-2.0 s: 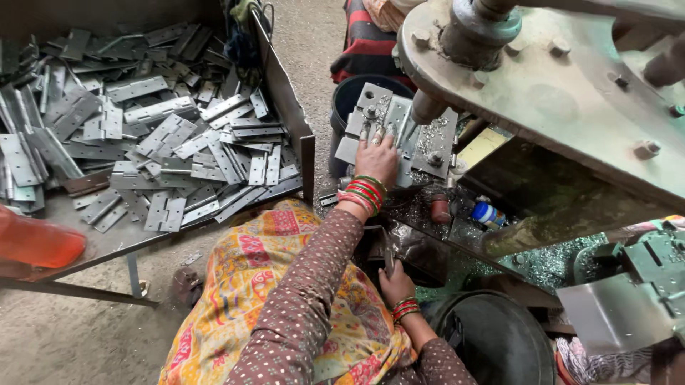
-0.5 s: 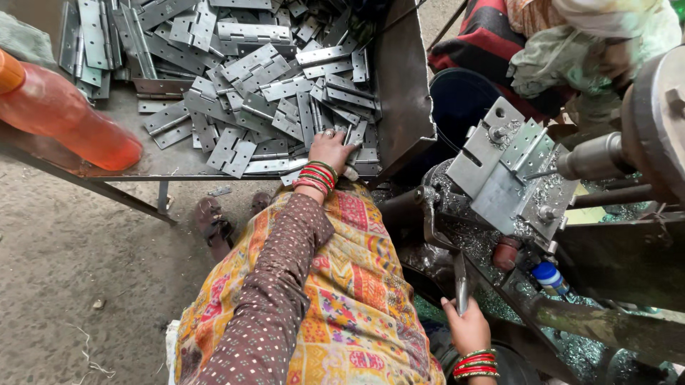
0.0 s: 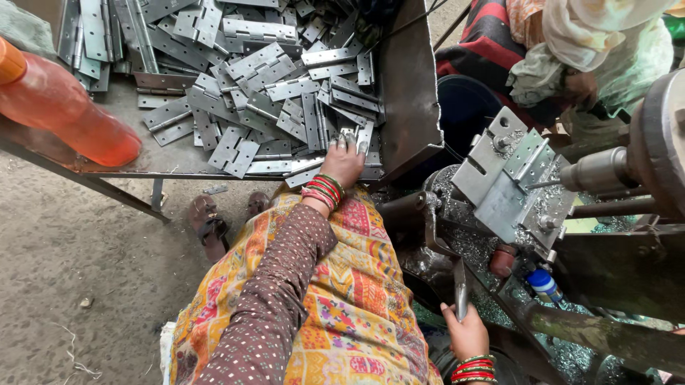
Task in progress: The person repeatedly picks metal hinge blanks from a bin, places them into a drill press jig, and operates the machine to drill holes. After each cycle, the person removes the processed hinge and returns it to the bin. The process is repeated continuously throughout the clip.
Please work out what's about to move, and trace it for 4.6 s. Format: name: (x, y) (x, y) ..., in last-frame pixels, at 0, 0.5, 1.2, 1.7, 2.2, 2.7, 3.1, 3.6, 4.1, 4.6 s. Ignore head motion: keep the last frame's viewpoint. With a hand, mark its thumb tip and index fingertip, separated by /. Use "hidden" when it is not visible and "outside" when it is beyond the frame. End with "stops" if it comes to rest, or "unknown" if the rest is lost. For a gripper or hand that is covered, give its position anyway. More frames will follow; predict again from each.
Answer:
steel butt hinge: (358, 139) (344, 127) (509, 218) (501, 212) (504, 209) (503, 211) (512, 190) (521, 180) (526, 172) (526, 170)
metal drill press lever: (460, 291) (453, 288) (447, 291) (432, 295) (438, 287) (433, 293) (422, 288) (427, 290) (441, 292) (438, 291)
left hand: (358, 155)/(359, 144) (314, 137)/(314, 123) (496, 259)/(510, 243) (477, 235)/(481, 221) (480, 234)/(477, 222) (482, 227)/(478, 218) (482, 219)/(478, 209) (497, 206)/(494, 201) (499, 196)/(495, 192) (499, 196)/(494, 193)
right hand: (442, 304)/(451, 314) (436, 304)/(445, 312) (431, 308)/(440, 314) (421, 307)/(428, 310) (422, 302)/(433, 307) (420, 305)/(437, 307) (408, 299)/(418, 301) (415, 300)/(426, 305) (425, 306)/(438, 314) (423, 305)/(436, 312)

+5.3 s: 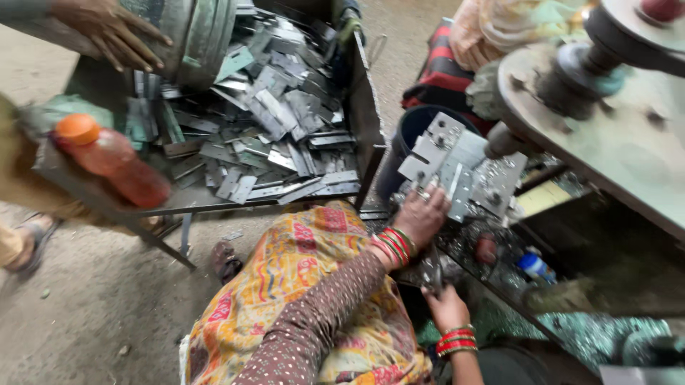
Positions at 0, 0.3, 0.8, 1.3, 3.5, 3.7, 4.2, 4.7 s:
steel butt hinge: (454, 182) (455, 179) (424, 179) (457, 178) hidden hidden (462, 176) (468, 174)
metal drill press lever: (435, 272) (436, 276) (433, 278) (435, 276) hidden hidden (426, 297) (437, 294)
left hand: (439, 211)/(445, 198) (453, 191)/(449, 183) (433, 178)/(439, 160) (457, 201)/(448, 184) (368, 223)/(367, 223) (399, 211)/(398, 213) (448, 203)/(443, 197) (454, 207)/(450, 201)
right hand: (424, 290)/(439, 293) (422, 291)/(435, 296) (421, 291)/(435, 297) (422, 291)/(435, 298) (363, 277)/(375, 278) (386, 287)/(397, 288) (415, 309)/(427, 312) (426, 317)/(443, 317)

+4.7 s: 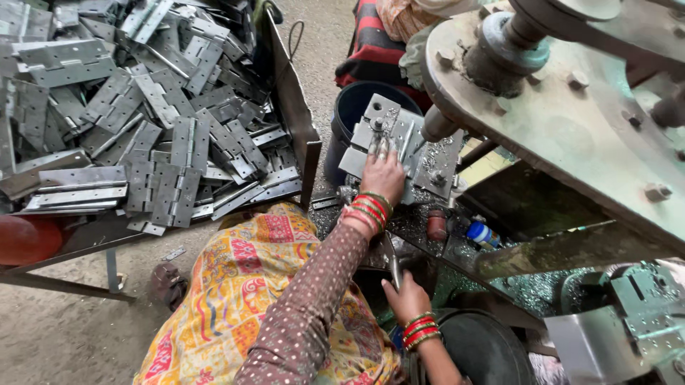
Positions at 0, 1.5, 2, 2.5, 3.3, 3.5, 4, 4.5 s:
steel butt hinge: (407, 139) (412, 127) (412, 127) (412, 127) (412, 127) (413, 121) (414, 126) (418, 127)
steel butt hinge: hidden (167, 189) (169, 193) (222, 154) (400, 167) (401, 165) (404, 173) (404, 172)
metal drill press lever: (392, 262) (402, 255) (403, 251) (396, 262) (393, 265) (386, 269) (393, 267) (396, 273)
left hand: (396, 174)/(392, 169) (203, 186)/(174, 171) (196, 189)/(175, 179) (239, 164)/(217, 149) (408, 184)/(398, 165) (403, 184)/(396, 168) (395, 194)/(392, 185) (394, 191)/(390, 185)
right hand: (384, 286)/(401, 283) (393, 276)/(404, 280) (393, 273)/(404, 277) (385, 280)/(399, 282) (383, 282)/(394, 283) (378, 281)/(387, 283) (383, 283)/(396, 285) (387, 286)/(403, 285)

